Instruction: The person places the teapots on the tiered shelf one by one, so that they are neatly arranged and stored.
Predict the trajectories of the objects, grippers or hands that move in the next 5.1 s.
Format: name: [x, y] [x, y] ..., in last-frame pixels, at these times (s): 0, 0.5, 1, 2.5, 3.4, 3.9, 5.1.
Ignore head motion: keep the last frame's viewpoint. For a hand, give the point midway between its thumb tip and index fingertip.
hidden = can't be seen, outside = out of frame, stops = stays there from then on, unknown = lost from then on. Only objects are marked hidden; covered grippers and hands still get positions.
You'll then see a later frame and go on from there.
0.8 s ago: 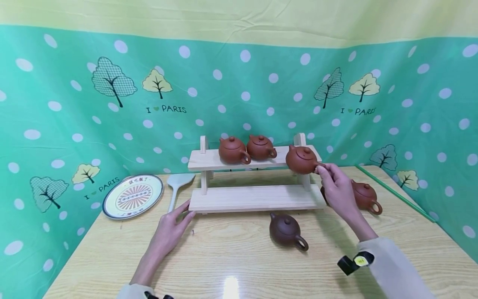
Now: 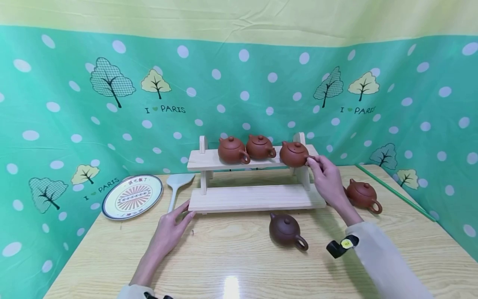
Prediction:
red-brown clay teapot: [294, 154] [290, 150] [288, 148] stops
right hand: [307, 161] [301, 156] [297, 152] [299, 152] [309, 181] [308, 203] [302, 237]

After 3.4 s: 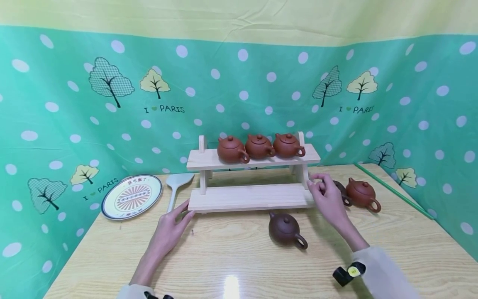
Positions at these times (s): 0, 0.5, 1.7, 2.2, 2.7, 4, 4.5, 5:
right hand: [308, 180] [307, 202] [301, 236] [298, 240] [296, 244] stops

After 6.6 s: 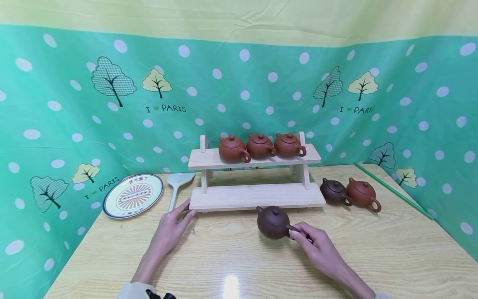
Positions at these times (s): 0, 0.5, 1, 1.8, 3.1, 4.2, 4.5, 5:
dark brown round teapot: [273, 223] [265, 215] [257, 207] [250, 199] [242, 194] [240, 192] stops
right hand: [290, 238] [280, 230] [271, 221] [262, 214] [252, 208] [246, 206] stops

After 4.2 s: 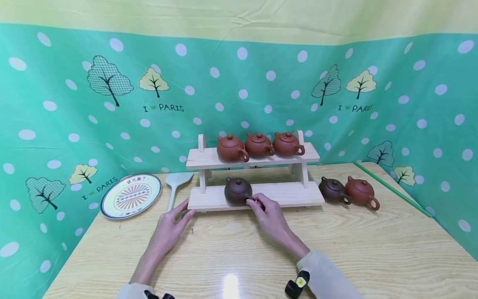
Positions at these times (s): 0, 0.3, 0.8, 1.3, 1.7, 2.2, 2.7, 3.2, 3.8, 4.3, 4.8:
right hand: [245, 205] [244, 204] [244, 203] [254, 201] [273, 201] [302, 202] [326, 201] [348, 197] [352, 196] [348, 200] [345, 201]

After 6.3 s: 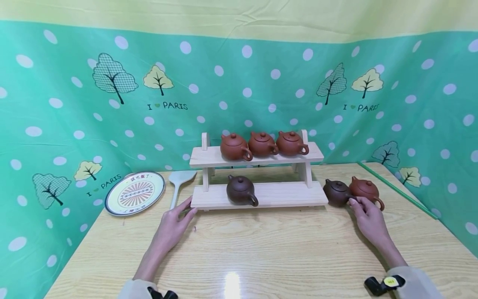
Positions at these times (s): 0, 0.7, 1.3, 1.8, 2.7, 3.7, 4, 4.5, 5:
dark brown squat teapot: [337, 194] [340, 187] [338, 184] [331, 184] [314, 185] [293, 188] [288, 189] [280, 191] [274, 191]
right hand: [351, 202] [355, 198] [354, 196] [348, 196] [328, 197] [307, 199] [302, 200] [294, 202] [287, 201]

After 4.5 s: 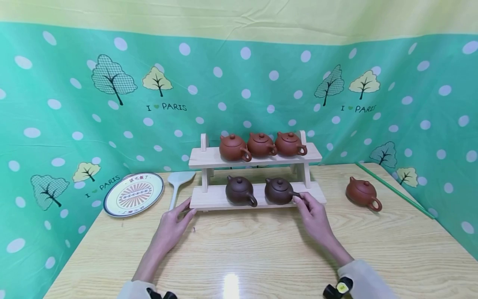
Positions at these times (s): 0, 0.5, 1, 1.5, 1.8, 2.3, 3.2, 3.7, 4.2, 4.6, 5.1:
dark brown squat teapot: [279, 191] [273, 192] [270, 191] stops
right hand: [293, 202] [286, 201] [282, 201] [279, 201] [277, 201] [276, 201] [288, 198] [309, 198] [333, 199] [349, 199] [371, 201]

